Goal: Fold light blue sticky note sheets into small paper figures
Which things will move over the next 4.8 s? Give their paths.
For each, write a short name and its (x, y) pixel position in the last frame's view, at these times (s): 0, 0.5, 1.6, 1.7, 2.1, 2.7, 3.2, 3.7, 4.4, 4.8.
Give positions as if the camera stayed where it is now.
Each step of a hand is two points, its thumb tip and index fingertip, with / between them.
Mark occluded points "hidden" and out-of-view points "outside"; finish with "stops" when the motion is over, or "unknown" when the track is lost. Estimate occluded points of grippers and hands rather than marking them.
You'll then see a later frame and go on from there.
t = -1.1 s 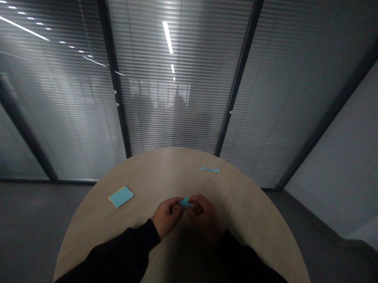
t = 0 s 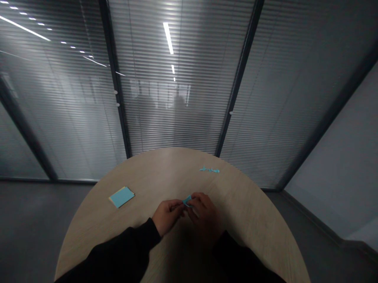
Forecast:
left hand: (187, 205)/(189, 210) (181, 197)/(190, 200) (183, 200)/(188, 203) (184, 201)/(188, 202) (187, 204)/(186, 203) (185, 206)/(187, 206) stops

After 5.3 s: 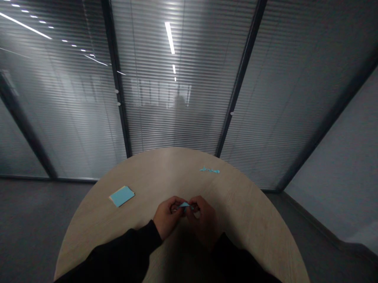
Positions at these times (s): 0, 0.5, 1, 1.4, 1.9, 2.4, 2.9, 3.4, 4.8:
right hand: (188, 207)/(188, 206) (188, 206)/(188, 205) (189, 206)/(187, 208) (187, 204)/(189, 210) (192, 199)/(190, 208) (187, 207)/(187, 206) (188, 205)/(187, 210) (189, 205)/(191, 213) (188, 207)/(191, 209)

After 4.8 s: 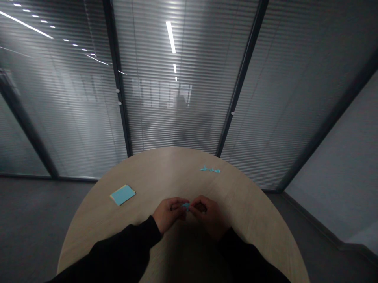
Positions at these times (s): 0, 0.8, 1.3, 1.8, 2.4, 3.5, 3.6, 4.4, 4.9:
folded light blue sticky note: (186, 207) (185, 205) (186, 204) (187, 205) (188, 204) (188, 199) stops
left hand: (189, 208)/(189, 203) (190, 208)/(188, 203) (188, 202)/(186, 207) (188, 202)/(185, 210) (186, 201)/(185, 208) (184, 200)/(183, 199) (184, 200)/(183, 199) (187, 202)/(187, 200) (187, 201)/(187, 200)
right hand: (189, 206)/(191, 208) (188, 207)/(191, 205) (190, 205)/(192, 200) (188, 204)/(190, 209) (190, 204)/(190, 210) (191, 204)/(188, 203) (190, 205)/(187, 205) (187, 205)/(188, 199) (186, 205)/(187, 200)

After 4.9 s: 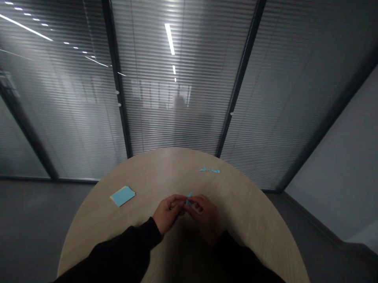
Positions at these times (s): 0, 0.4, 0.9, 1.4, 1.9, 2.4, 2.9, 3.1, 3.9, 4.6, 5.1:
left hand: (186, 202)/(187, 201) (186, 202)/(187, 201) (187, 204)/(188, 201) (188, 207)/(189, 202) (187, 208)/(189, 201) (188, 210)/(190, 203) (188, 220)/(189, 190) (190, 220)/(190, 192) (185, 211)/(190, 204) (187, 208)/(190, 206) (187, 208)/(191, 206)
right hand: (186, 206)/(187, 201) (186, 204)/(186, 200) (187, 205)/(188, 199) (188, 206)/(187, 201) (188, 206)/(187, 201) (189, 207)/(190, 201) (189, 204)/(193, 200) (190, 204)/(195, 199) (188, 210)/(193, 202) stops

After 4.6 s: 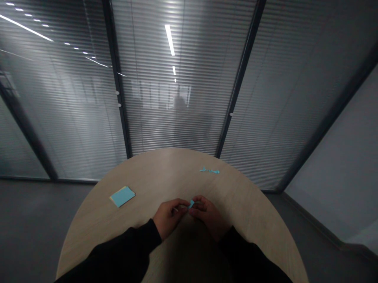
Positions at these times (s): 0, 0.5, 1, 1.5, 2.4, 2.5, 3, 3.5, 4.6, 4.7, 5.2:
folded light blue sticky note: (191, 204) (191, 203) (192, 203) (191, 203) (187, 206) (187, 206) (183, 205) (184, 204) (185, 204) stops
right hand: (190, 211)/(193, 202) (190, 210)/(194, 202) (189, 211)/(194, 202) (189, 212)/(194, 204) (188, 213)/(191, 205) (189, 213)/(190, 206) (180, 215)/(185, 207) (188, 210)/(185, 206) (187, 208)/(186, 205) (187, 207)/(186, 206) (190, 207)/(190, 203)

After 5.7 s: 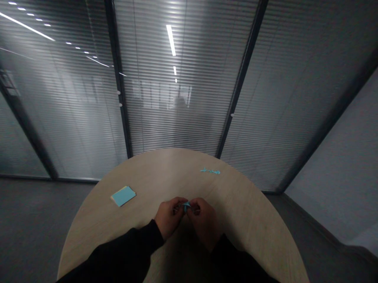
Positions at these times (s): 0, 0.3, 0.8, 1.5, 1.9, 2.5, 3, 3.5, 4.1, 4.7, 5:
left hand: (183, 206)/(188, 202) (183, 208)/(188, 203) (184, 209)/(188, 205) (183, 206)/(186, 204) (187, 205)/(187, 202) (190, 213)/(189, 206) (187, 207)/(187, 207) (187, 206)/(184, 214) (186, 202)/(185, 205) stops

